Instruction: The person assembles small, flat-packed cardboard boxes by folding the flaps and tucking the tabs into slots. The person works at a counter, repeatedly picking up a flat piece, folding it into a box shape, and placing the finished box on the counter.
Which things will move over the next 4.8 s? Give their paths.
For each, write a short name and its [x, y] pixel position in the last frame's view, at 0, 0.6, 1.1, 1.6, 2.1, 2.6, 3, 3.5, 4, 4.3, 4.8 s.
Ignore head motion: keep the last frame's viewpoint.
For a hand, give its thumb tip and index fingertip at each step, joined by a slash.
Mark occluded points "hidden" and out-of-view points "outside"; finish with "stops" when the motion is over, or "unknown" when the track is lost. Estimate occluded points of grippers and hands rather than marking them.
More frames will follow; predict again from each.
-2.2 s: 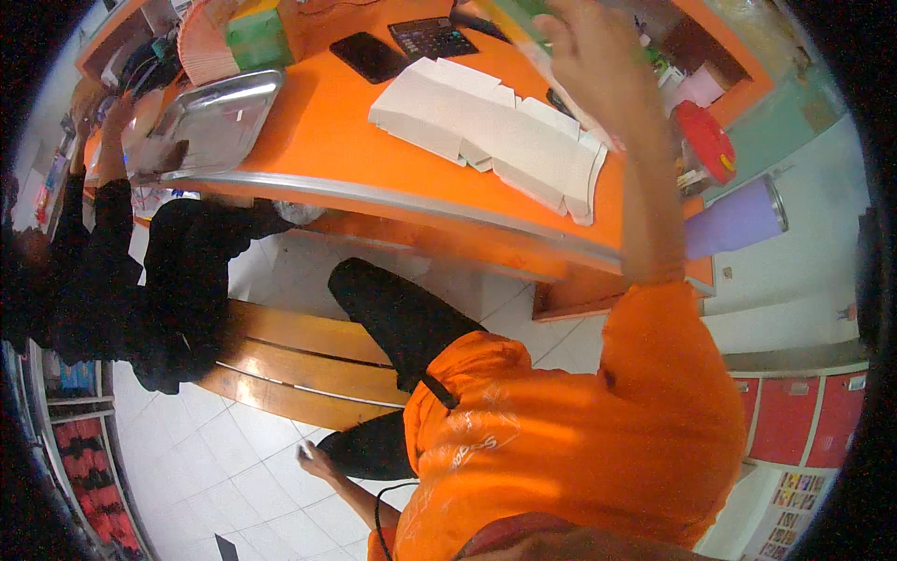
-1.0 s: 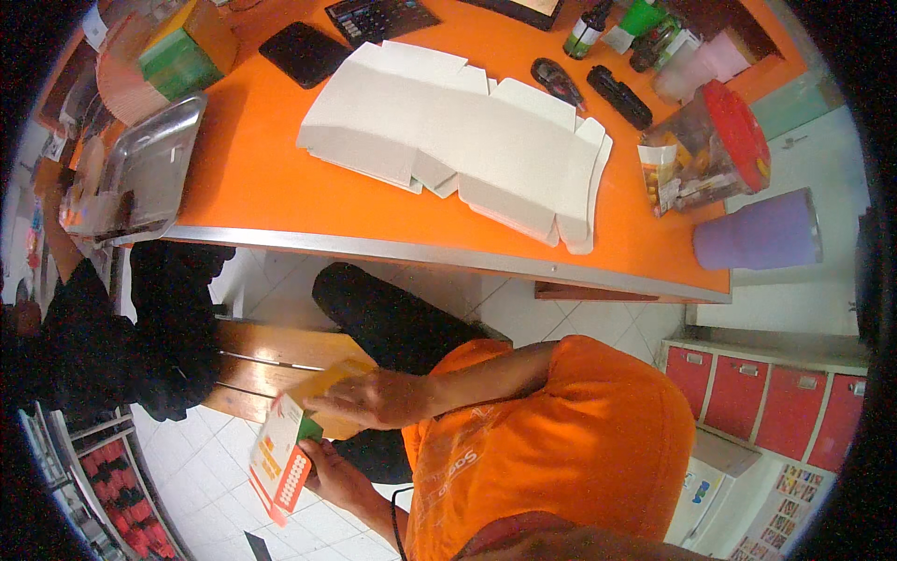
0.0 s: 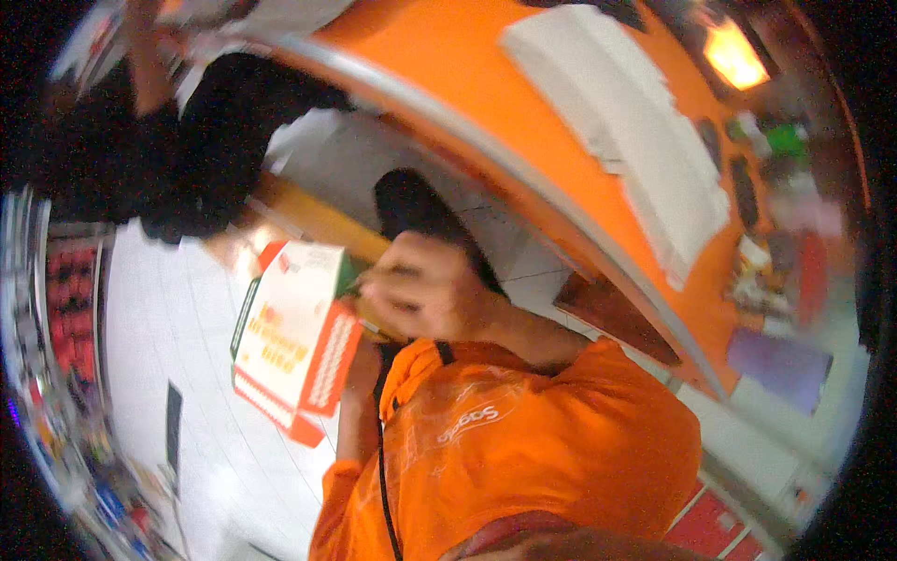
printed cardboard food box: [301, 330] [294, 319] [299, 281] [317, 262] [369, 268] [337, 344] [343, 311] [376, 279] [359, 287] [345, 283] [347, 295]
left hand: [347, 307]/[339, 295] [322, 310]/[310, 301] [316, 295]/[328, 270] [357, 299]/[378, 254] [401, 323]/[392, 310] [375, 313]/[373, 313] [393, 316]/[401, 318] [419, 325]/[430, 324] [407, 318]/[408, 309] [401, 317]/[403, 306] [391, 310]/[396, 296]
right hand: [376, 299]/[376, 290] [372, 309]/[367, 303] [355, 320]/[381, 288] [383, 311]/[380, 255] [395, 265]/[406, 254] [400, 292]/[378, 260] [410, 312]/[406, 305] [431, 312]/[434, 308] [418, 318]/[422, 313] [415, 327]/[420, 319] [399, 328]/[418, 306]

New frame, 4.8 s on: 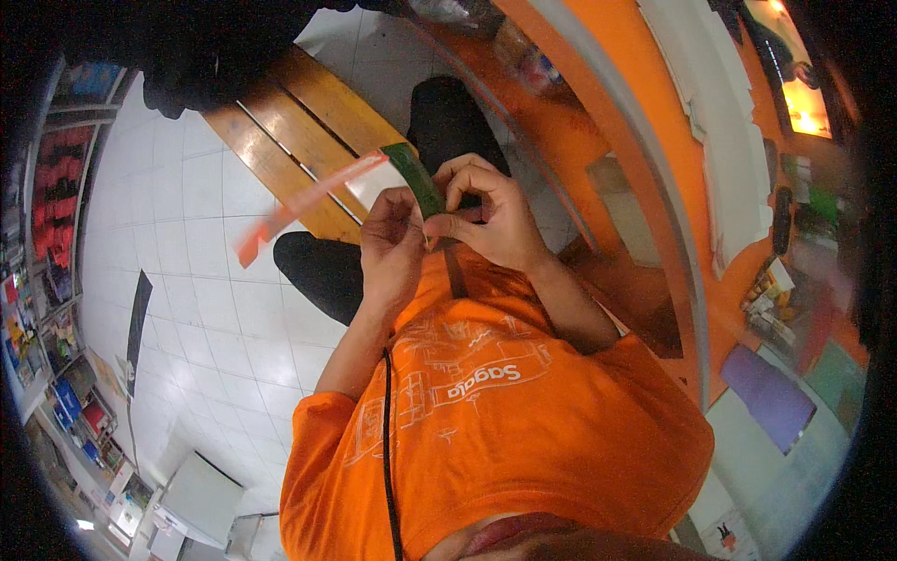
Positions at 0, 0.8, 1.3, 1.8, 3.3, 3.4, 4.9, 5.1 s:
printed cardboard food box: [371, 180] [360, 186] [321, 187] [324, 214] [304, 214] [304, 214] [311, 195] [320, 210]
left hand: [416, 209]/[425, 195] [388, 188]/[377, 165] [362, 220]/[344, 206] [355, 226]/[349, 206] [373, 196]/[370, 185] [373, 195]/[369, 182] [365, 218]/[355, 206] [369, 237]/[355, 211]
right hand: [424, 230]/[451, 211] [448, 191]/[428, 170] [427, 201]/[418, 183] [382, 225]/[380, 210] [379, 249]/[384, 196] [379, 252]/[381, 198] [376, 216]/[371, 206] [375, 243]/[377, 225]

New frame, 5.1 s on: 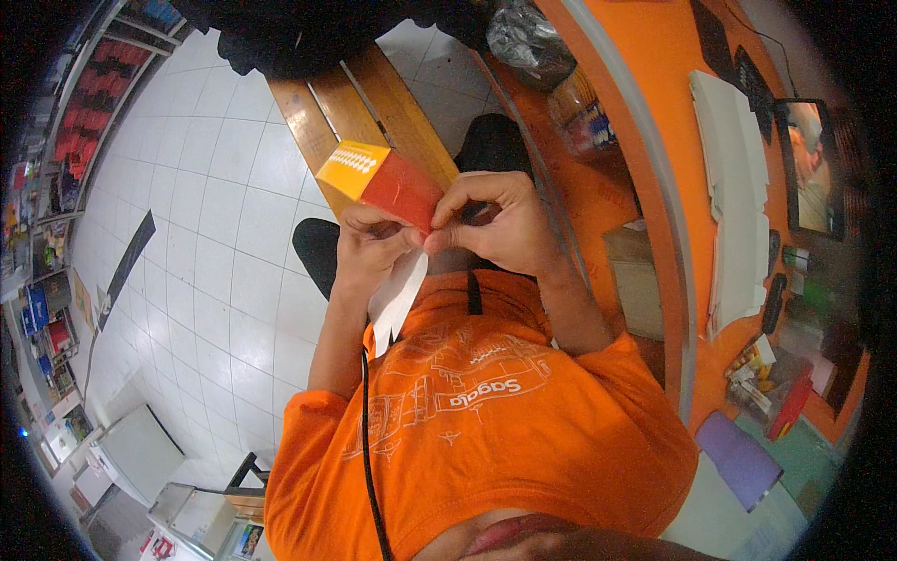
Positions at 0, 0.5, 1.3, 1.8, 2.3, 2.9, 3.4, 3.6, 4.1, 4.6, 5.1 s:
printed cardboard food box: [385, 196] [390, 183] [422, 184] [393, 269] [391, 236] [392, 218] [397, 216] [389, 219] [404, 201] [417, 202] [414, 206]
left hand: [420, 235]/[413, 208] [426, 191]/[419, 180] [462, 265]/[451, 246] [438, 301]/[441, 301] [438, 286]/[435, 297] [434, 282]/[428, 271] [434, 278]/[432, 267] [433, 274]/[430, 263] [428, 252]/[429, 242] [427, 234]/[435, 230] [365, 171]/[404, 149]
right hand: [431, 240]/[438, 224] [431, 225]/[460, 189] [468, 226]/[473, 234] [472, 292]/[474, 290] [449, 288]/[452, 280] [443, 275]/[452, 274] [445, 272]/[453, 270] [447, 269]/[455, 269] [440, 269]/[463, 261] [434, 219]/[467, 229] [453, 241]/[455, 213]

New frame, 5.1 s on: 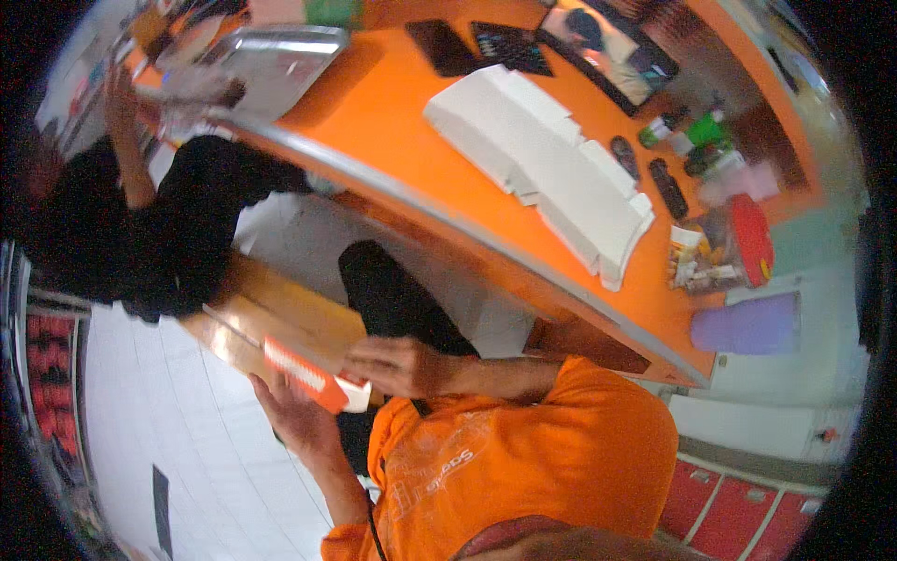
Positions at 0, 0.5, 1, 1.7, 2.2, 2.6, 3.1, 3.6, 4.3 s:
printed cardboard food box: [315, 379] [342, 372] [312, 366] [309, 372] [327, 371] [320, 367] [318, 369] [358, 355] [371, 405]
left hand: [265, 379]/[282, 344] [310, 361]/[317, 354] [313, 363]/[309, 357] [318, 368]/[315, 361] [329, 359]/[329, 350] [375, 388]/[325, 342] [340, 371]/[314, 357] [409, 382]/[394, 362] [317, 371]/[329, 366]
right hand: [364, 381]/[346, 364] [358, 344]/[347, 330] [335, 355]/[329, 345] [334, 371]/[325, 360] [335, 394]/[347, 361] [326, 355]/[330, 346] [331, 378]/[331, 321] [352, 330]/[330, 290] [342, 341]/[344, 346]

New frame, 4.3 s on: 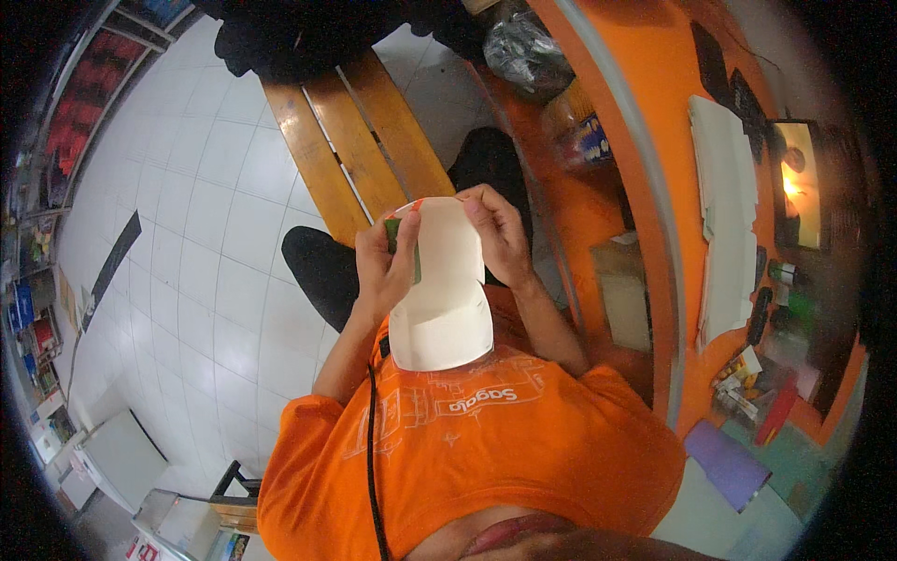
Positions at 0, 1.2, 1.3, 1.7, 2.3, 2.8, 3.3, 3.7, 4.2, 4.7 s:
printed cardboard food box: [440, 283] [415, 263] [419, 266] [433, 306] [526, 102] hidden outside outside outside outside
left hand: [414, 213]/[422, 217] [400, 255]/[386, 235] [394, 255]/[369, 235] [415, 282]/[407, 261] [519, 99]/[534, 10] [321, 169]/[298, 134] [292, 254]/[281, 244] [296, 245]/[289, 238] [303, 249]/[296, 243] [333, 238]/[319, 229]
right hand: [466, 203]/[454, 209] [453, 248]/[455, 236] [457, 257]/[467, 238] [456, 282]/[453, 254] [524, 170]/[527, 111] unknown

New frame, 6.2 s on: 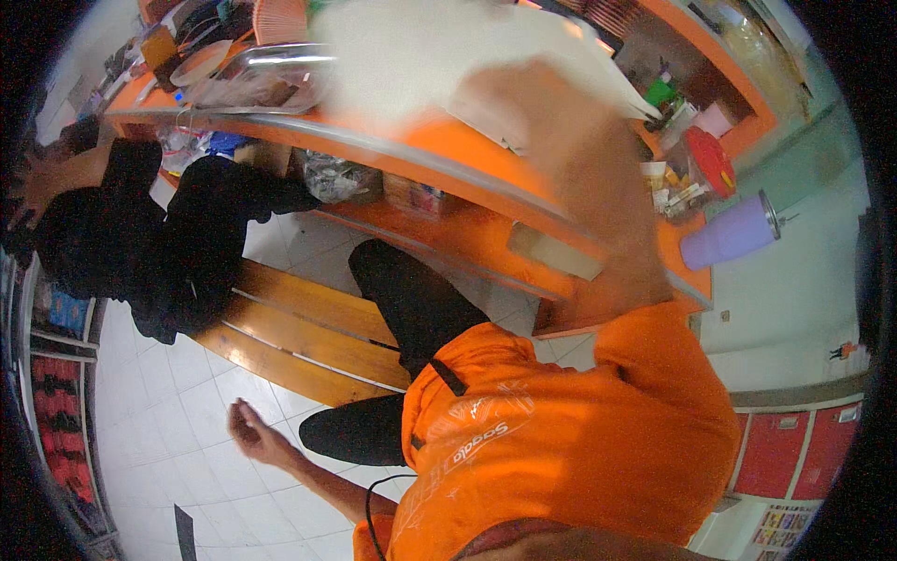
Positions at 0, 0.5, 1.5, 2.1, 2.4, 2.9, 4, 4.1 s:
printed cardboard food box: [469, 63] [304, 369] [327, 376] [364, 393] [374, 400] [363, 395] [374, 325] [371, 316]
left hand: [242, 409]/[236, 403] [322, 364]/[333, 378] [362, 351]/[340, 349] [386, 362]/[368, 357] [387, 362]/[370, 357] [382, 362]/[367, 356] [418, 363]/[397, 346] [416, 365]/[399, 349]
right hand: [508, 114]/[499, 77] [400, 415]/[397, 409] [385, 329]/[378, 323] [392, 345]/[392, 342] [386, 347]/[384, 344] [384, 343]/[384, 339] [394, 329]/[383, 314] [391, 326]/[384, 316]

